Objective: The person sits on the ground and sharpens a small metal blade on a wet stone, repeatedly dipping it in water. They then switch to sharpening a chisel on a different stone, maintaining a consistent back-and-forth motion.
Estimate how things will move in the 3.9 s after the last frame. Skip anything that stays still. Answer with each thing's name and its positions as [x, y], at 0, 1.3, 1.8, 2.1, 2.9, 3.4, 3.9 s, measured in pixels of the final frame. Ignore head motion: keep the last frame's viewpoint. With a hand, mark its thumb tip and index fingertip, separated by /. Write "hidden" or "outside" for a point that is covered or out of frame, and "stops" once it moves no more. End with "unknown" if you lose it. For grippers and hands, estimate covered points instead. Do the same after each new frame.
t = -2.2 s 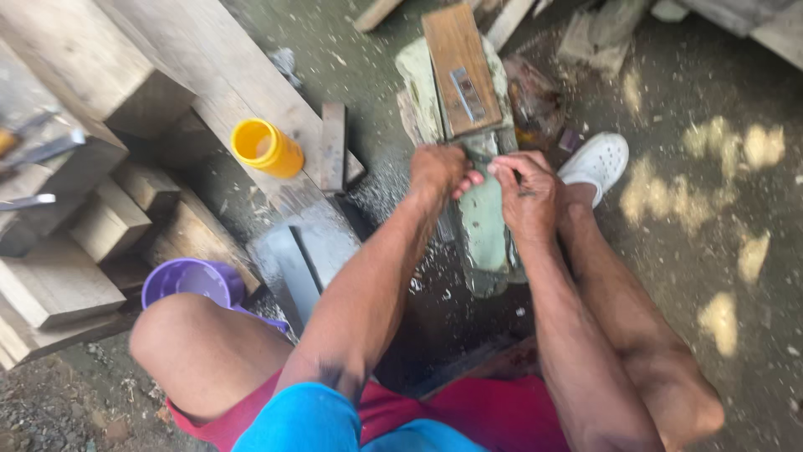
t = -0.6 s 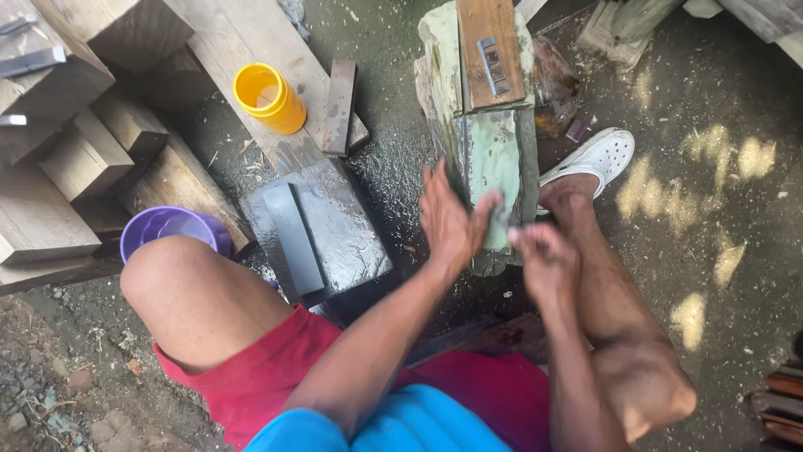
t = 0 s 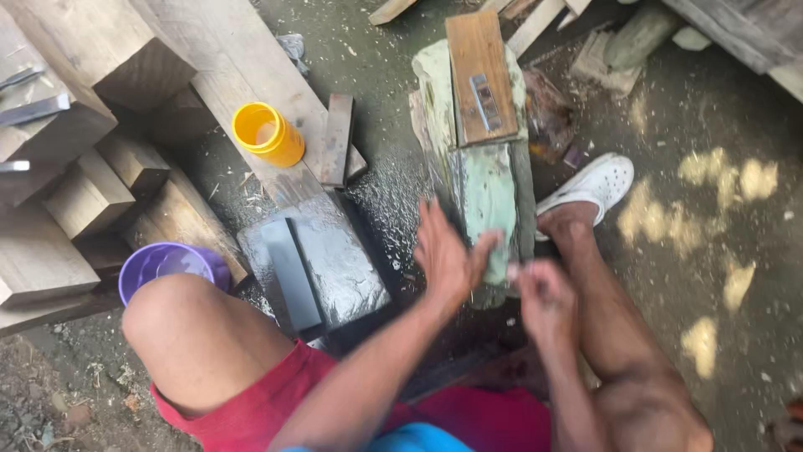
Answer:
small slotted metal planer blade: [502, 256] [491, 256] [495, 270] [503, 189] [502, 180] [500, 176] [484, 165]
left hand: [499, 238]/[427, 199] [482, 235]/[410, 198] [488, 249]/[414, 209] [487, 180]/[414, 152] [484, 173]/[413, 144] [484, 172]/[413, 147] [466, 162]/[449, 166]
right hand: [515, 266]/[519, 273] [512, 263]/[513, 258] [520, 268]/[521, 270] [519, 199]/[541, 189] [523, 202]/[530, 193] [516, 180]/[539, 166] [498, 167]/[535, 148]

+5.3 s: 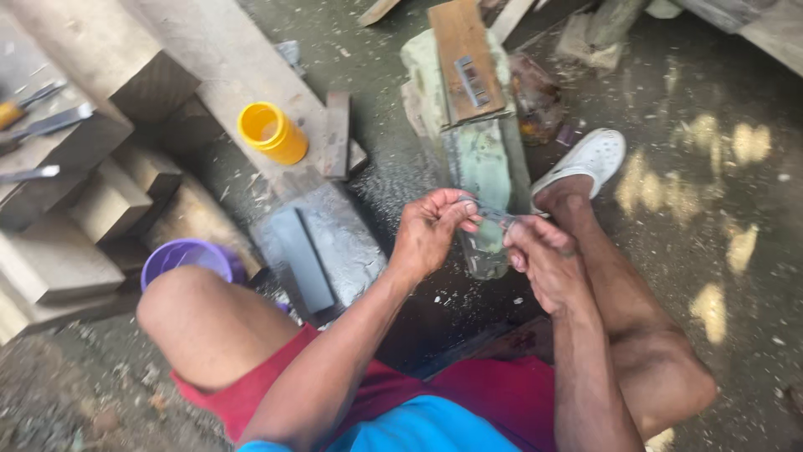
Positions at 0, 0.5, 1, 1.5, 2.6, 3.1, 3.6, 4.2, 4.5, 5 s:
small slotted metal planer blade: [491, 215] [491, 232] [492, 211] [489, 242] [485, 187] [493, 153] [492, 145] [495, 166] [508, 193] [487, 165]
left hand: [472, 204]/[479, 202] [472, 213]/[478, 235] [473, 212]/[466, 207] [470, 227]/[473, 245] [470, 178]/[459, 179] [488, 158]/[484, 167] [488, 152]/[470, 149] [489, 151]/[431, 130] [500, 176]/[433, 153] [470, 146]/[406, 128]
right hand: [514, 230]/[509, 231] [505, 246]/[507, 234] [516, 213]/[513, 210] [515, 242]/[510, 241] [508, 192]/[505, 190] [514, 162]/[510, 159] [508, 148]/[508, 143] [508, 178]/[513, 179] [533, 206]/[536, 216] [505, 168]/[524, 174]

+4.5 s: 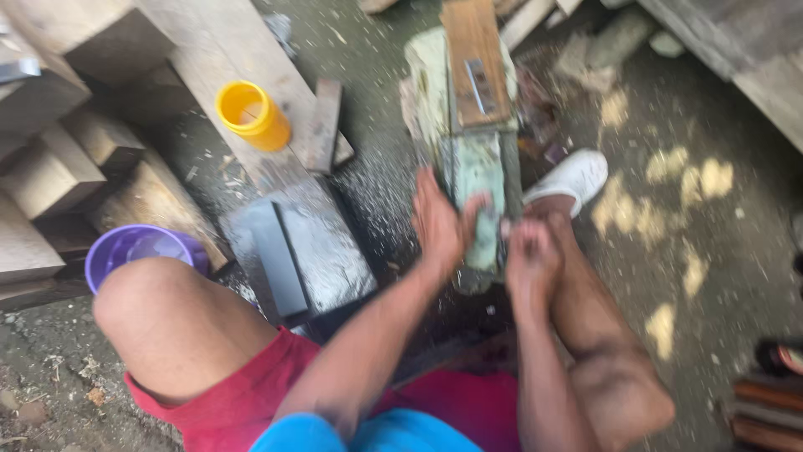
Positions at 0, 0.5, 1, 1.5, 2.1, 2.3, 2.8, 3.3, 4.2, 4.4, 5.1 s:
small slotted metal planer blade: [494, 216] [476, 187] [484, 164] [494, 155] [486, 190] [480, 247] [489, 234] [486, 236] [479, 259] [482, 197] [470, 268]
left hand: [489, 200]/[422, 169] [461, 166]/[397, 141] [469, 164]/[410, 138] [481, 150]/[414, 125] [475, 178]/[408, 152] [470, 230]/[410, 191] [477, 216]/[408, 175] [469, 240]/[468, 214] [459, 243]/[459, 266] [474, 199]/[456, 185] [451, 246]/[452, 268]
right hand: [516, 231]/[519, 240] [493, 190]/[511, 198] [502, 192]/[523, 190] [509, 172]/[521, 175] [498, 205]/[525, 200] [495, 253]/[517, 253] [516, 243]/[514, 249] [504, 246]/[494, 253] [495, 273]/[498, 264] [504, 210]/[500, 209] [500, 271]/[494, 268]

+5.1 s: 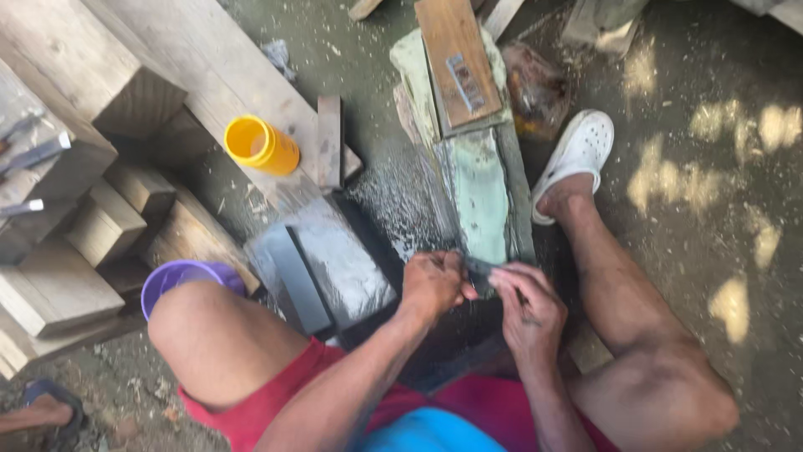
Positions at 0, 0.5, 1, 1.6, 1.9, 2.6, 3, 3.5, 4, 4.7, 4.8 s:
small slotted metal planer blade: [479, 269] [484, 262] [490, 251] [483, 169] [437, 213] [124, 283] [101, 291] [168, 310] [169, 259] [192, 309] [220, 319]
left hand: [461, 247]/[464, 269] [465, 239]/[466, 251] [475, 246]/[466, 254] [477, 181]/[468, 185] [411, 216]/[421, 227] [111, 321]/[117, 283] [22, 342]/[24, 328] [149, 311]/[167, 310] [172, 265]/[173, 260] [168, 317]/[176, 301] [196, 327]/[201, 314]
right hand: [506, 271]/[500, 268] [504, 266]/[501, 265] [510, 257]/[507, 253] [498, 180]/[495, 177] [475, 220]/[470, 222] [188, 279]/[192, 306] [194, 275]/[203, 285] [151, 290]/[170, 303] [68, 326]/[76, 317] [203, 303]/[212, 309] [229, 305]/[244, 313]

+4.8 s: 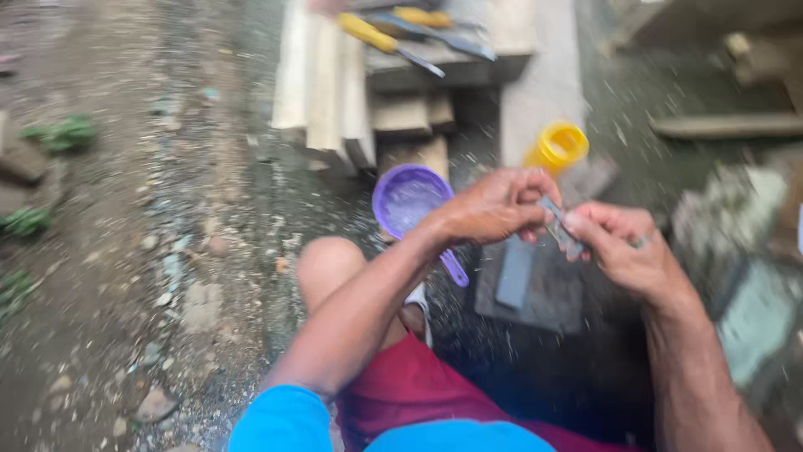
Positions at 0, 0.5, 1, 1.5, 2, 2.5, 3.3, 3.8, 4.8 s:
small slotted metal planer blade: [558, 223] [660, 242] [627, 255] [629, 258] [631, 259] [633, 268] [660, 262] [673, 236] [738, 264]
left hand: [550, 215]/[555, 210] [632, 231]/[634, 212] [614, 254]/[612, 243] [617, 257]/[610, 246] [614, 255]/[605, 246] [613, 266]/[613, 246] [629, 238]/[642, 251] [647, 218]/[648, 247] [698, 270]/[681, 267]
right hand: [574, 220]/[564, 233] [664, 257]/[674, 240] [646, 262]/[647, 259] [669, 257]/[649, 258] [639, 274]/[643, 266] [642, 277]/[654, 276] [670, 282]/[660, 284] [683, 265]/[694, 254] [794, 294]/[788, 293]

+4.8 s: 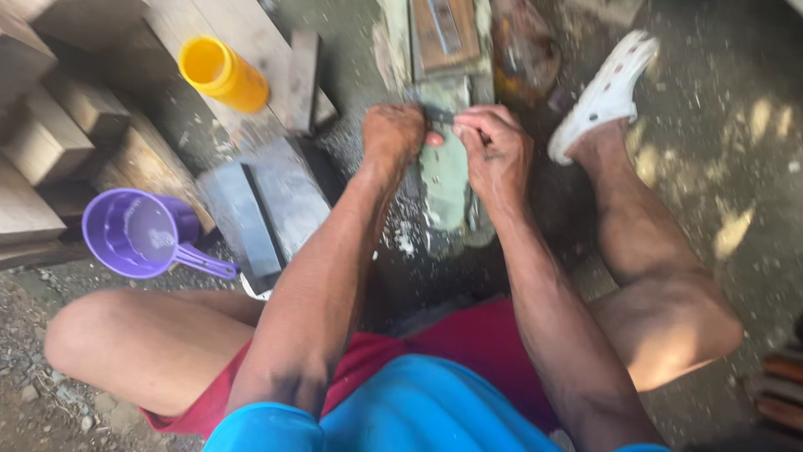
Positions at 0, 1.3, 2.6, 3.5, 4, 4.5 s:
small slotted metal planer blade: [440, 118] [444, 110] [444, 145] [461, 190] [454, 144] [456, 117]
left hand: [433, 134]/[424, 137] [427, 126]/[426, 146] [420, 139]/[436, 160] [452, 163]/[382, 132] [442, 118]/[372, 94] [442, 97]/[374, 79]
right hand: [467, 139]/[465, 139] [460, 119]/[460, 115] [466, 150]/[464, 149] [476, 204]/[485, 209] [480, 165]/[486, 167] [475, 138]/[484, 146]

